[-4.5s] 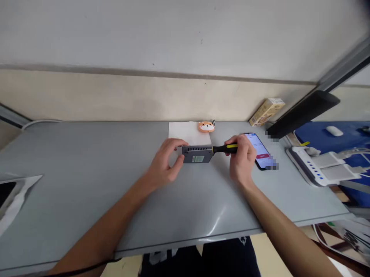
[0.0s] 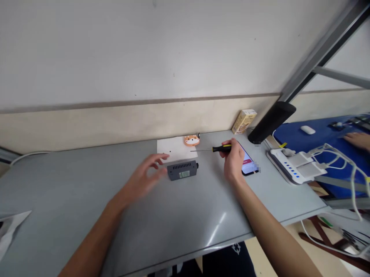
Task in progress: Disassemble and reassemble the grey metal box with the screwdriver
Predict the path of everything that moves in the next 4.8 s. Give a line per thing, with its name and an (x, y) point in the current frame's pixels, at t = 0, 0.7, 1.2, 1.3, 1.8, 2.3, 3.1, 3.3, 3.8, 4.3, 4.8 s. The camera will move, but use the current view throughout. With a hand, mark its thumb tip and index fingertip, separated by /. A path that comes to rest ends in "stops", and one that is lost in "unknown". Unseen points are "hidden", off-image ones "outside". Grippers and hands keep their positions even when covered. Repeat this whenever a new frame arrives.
black and yellow screwdriver: (219, 148) (207, 181) (193, 185) (193, 186) (209, 178) (209, 172) (212, 158) (215, 156) (210, 164) (245, 143) (221, 160)
left hand: (165, 166)/(169, 157) (175, 170)/(178, 167) (174, 170)/(179, 165) (174, 170)/(179, 165) (172, 172)/(178, 170) (191, 191)/(191, 185) (171, 154)/(170, 153) (166, 159)/(166, 155) (178, 189)/(180, 172) (170, 172)/(174, 168) (176, 178)/(177, 171)
right hand: (234, 138)/(224, 145) (210, 170)/(212, 181) (201, 180)/(196, 188) (201, 180)/(196, 187) (217, 162)/(212, 176) (220, 152)/(212, 167) (222, 144)/(215, 153) (227, 142)/(219, 150) (215, 152)/(212, 163) (264, 134)/(255, 142) (223, 148)/(226, 162)

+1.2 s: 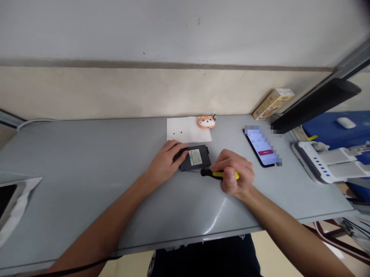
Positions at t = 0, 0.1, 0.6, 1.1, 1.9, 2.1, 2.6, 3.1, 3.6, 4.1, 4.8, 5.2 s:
black and yellow screwdriver: (213, 174) (213, 174) (232, 167) (231, 160) (231, 143) (236, 142) (230, 151) (273, 130) (246, 148) (238, 153) (216, 172) (238, 153)
grey metal cover with red lettering: hidden hidden hidden hidden hidden hidden hidden (193, 159) (193, 160) (198, 161) (199, 161) (219, 158)
left hand: (186, 153)/(190, 148) (186, 153)/(190, 148) (184, 155)/(191, 154) (203, 177)/(204, 170) (182, 135)/(180, 134) (177, 140)/(176, 136) (189, 173)/(192, 155) (182, 154)/(184, 151) (187, 161)/(187, 153) (192, 172)/(193, 150) (192, 177)/(194, 148) (186, 172)/(192, 151)
right hand: (225, 169)/(215, 176) (225, 169)/(215, 175) (247, 150)/(234, 165) (251, 137)/(234, 154) (246, 129)/(235, 138) (254, 127)/(241, 136) (240, 137)/(232, 150) (304, 121)/(287, 130) (253, 133)/(252, 150) (244, 135)/(239, 151) (212, 169)/(210, 175) (267, 134)/(245, 148)

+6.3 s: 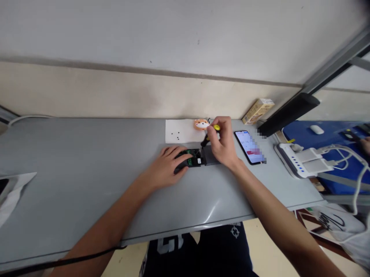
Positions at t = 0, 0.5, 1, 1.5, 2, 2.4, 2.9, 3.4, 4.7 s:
black and yellow screwdriver: (208, 139) (213, 132) (214, 131) (214, 131) (213, 131) (212, 132) (212, 131) (213, 131) (215, 135)
right hand: (209, 128)/(211, 127) (227, 117)/(216, 124) (227, 115)/(216, 127) (226, 114)/(215, 125) (225, 115)/(213, 125) (222, 115)/(214, 125) (222, 116)/(213, 125) (224, 115)/(215, 127) (228, 117)/(215, 135)

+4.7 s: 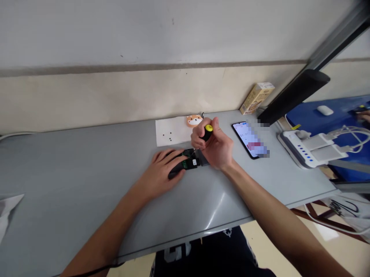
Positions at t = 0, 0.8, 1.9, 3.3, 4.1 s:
left hand: (182, 169)/(188, 158) (182, 169)/(188, 159) (183, 169)/(188, 159) (182, 169)/(187, 160) (187, 162)/(193, 150)

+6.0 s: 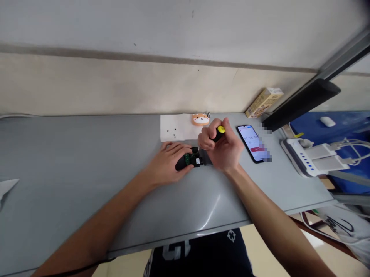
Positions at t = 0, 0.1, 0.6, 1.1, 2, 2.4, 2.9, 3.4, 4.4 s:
black and yellow screwdriver: (216, 136) (217, 136) (216, 136) (216, 137) (220, 135) (229, 130) (240, 126) (279, 126) (191, 131)
left hand: (191, 165)/(193, 155) (191, 165)/(193, 155) (191, 164)/(193, 155) (191, 165)/(194, 155) (190, 162)/(191, 155) (186, 154)/(186, 157) (192, 133)/(189, 135) (187, 163)/(189, 141) (172, 149)/(174, 153)
right hand: (226, 116)/(217, 138) (227, 115)/(218, 137) (228, 116)/(217, 138) (226, 115)/(217, 138) (231, 114)/(222, 137) (240, 110)/(234, 128) (253, 110)/(245, 123) (305, 112)/(287, 126) (193, 110)/(193, 127)

